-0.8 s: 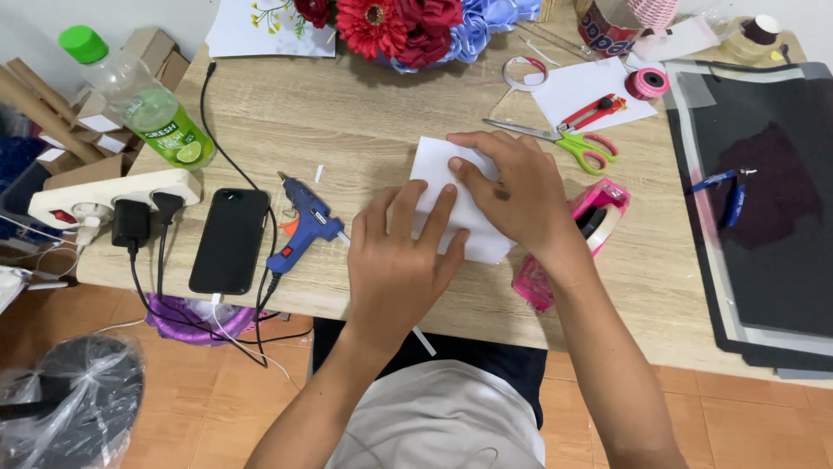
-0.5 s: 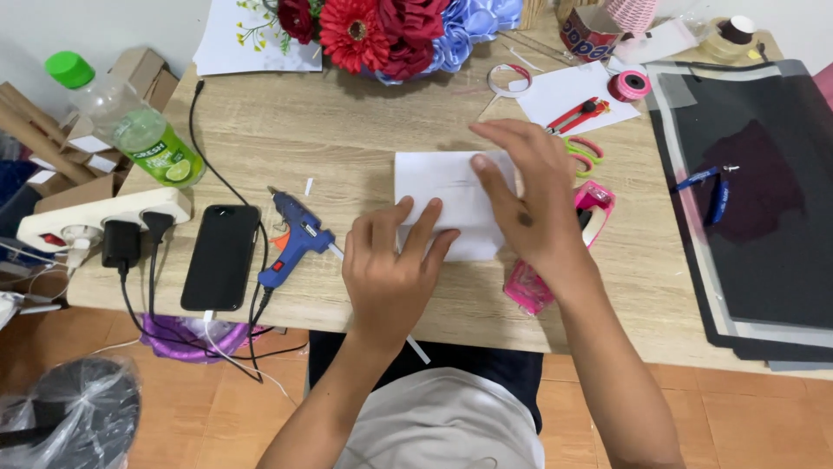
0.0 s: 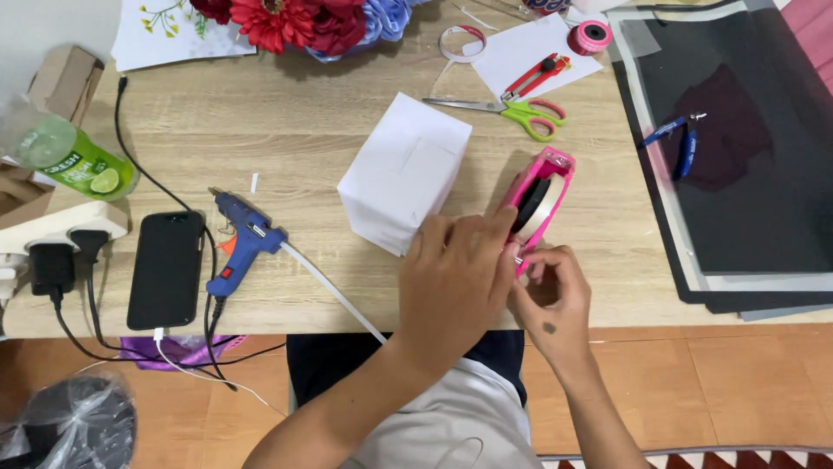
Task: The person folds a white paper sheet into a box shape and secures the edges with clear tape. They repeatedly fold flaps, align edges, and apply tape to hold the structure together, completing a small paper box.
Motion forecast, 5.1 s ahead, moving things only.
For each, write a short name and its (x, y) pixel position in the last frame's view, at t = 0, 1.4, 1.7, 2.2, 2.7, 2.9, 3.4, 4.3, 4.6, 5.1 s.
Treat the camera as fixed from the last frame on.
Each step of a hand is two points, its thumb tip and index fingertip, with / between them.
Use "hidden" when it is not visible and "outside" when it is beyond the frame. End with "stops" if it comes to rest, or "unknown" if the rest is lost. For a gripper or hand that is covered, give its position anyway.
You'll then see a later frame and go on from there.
white paper box: (406, 172) (406, 172) (406, 172) (406, 172) (399, 167) (397, 167) (401, 167) (369, 189) (371, 188) (388, 178)
pink tape dispenser: (538, 208) (523, 220) (490, 208) (490, 208) (490, 208) (490, 208) (490, 208) (490, 208) (490, 208) (556, 201)
strip of clear tape: hidden hidden (445, 290) (419, 226) (413, 210) (410, 212) (416, 205) hidden hidden hidden
left hand: (517, 242)/(515, 211) (458, 283)/(455, 282) (443, 294)/(435, 305) (406, 255)/(412, 251) (400, 236)/(373, 203) (400, 235)/(370, 203) (407, 225)/(356, 221) (341, 250)/(312, 206) (366, 238)/(347, 212) (528, 235)/(520, 206)
right hand: (505, 274)/(524, 261) (511, 273)/(541, 252) (440, 321)/(454, 271) (431, 196)/(427, 198) (423, 179)/(421, 176) (420, 178)/(452, 116) (432, 179)/(436, 128) (421, 293)/(395, 286) (530, 273)/(530, 271) (535, 267)/(530, 264)

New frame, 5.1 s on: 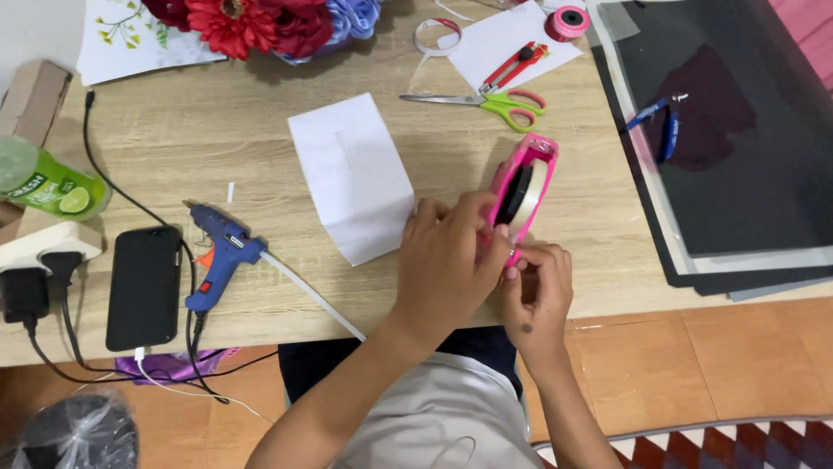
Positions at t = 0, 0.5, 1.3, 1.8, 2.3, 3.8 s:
pink tape dispenser: (519, 198) (524, 195) (509, 210) (481, 214) stops
strip of clear tape: hidden hidden hidden (438, 291) (392, 260) (392, 174)
left hand: (503, 231)/(494, 202) (517, 244)/(512, 198) (445, 260)/(441, 263) (431, 290)/(419, 308) (388, 269)/(390, 275) (359, 200)/(334, 136)
right hand: (515, 262)/(511, 259) (510, 259)/(511, 256) (499, 263)/(506, 255) (432, 337)/(456, 267) (395, 256)/(390, 249) (423, 148)/(431, 110)

